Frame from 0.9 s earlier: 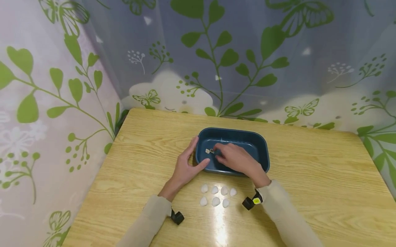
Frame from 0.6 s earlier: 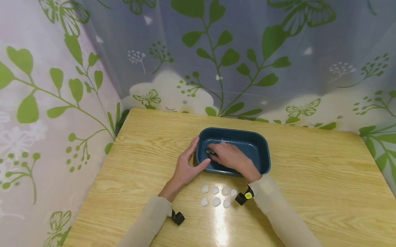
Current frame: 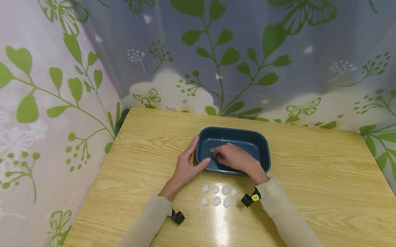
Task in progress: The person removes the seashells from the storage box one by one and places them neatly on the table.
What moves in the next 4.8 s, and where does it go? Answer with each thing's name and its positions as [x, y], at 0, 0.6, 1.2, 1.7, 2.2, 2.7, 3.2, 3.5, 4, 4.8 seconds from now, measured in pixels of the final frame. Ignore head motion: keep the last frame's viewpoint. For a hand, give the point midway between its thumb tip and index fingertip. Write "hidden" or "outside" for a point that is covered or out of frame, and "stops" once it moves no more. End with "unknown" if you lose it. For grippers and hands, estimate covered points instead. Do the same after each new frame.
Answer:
small cream seashell: [213, 154] [219, 158] [223, 158] [227, 160] [235, 174] [241, 190] stops
right hand: [215, 157] [218, 156] [223, 156] [227, 160] [235, 173] [240, 187] [240, 188] [240, 187] [235, 165] [216, 151]

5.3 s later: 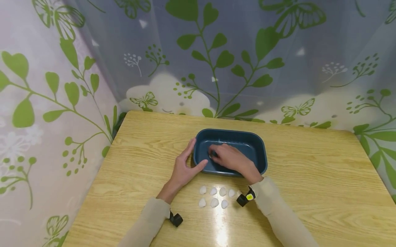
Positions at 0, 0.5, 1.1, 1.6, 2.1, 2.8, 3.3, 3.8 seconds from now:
small white seashell with dark hollow: [213, 155] [217, 158] [220, 159] [221, 159] [222, 160] [231, 161] [239, 171] hidden
right hand: [210, 155] [216, 157] [219, 158] [220, 157] [220, 157] [229, 160] [236, 170] unknown

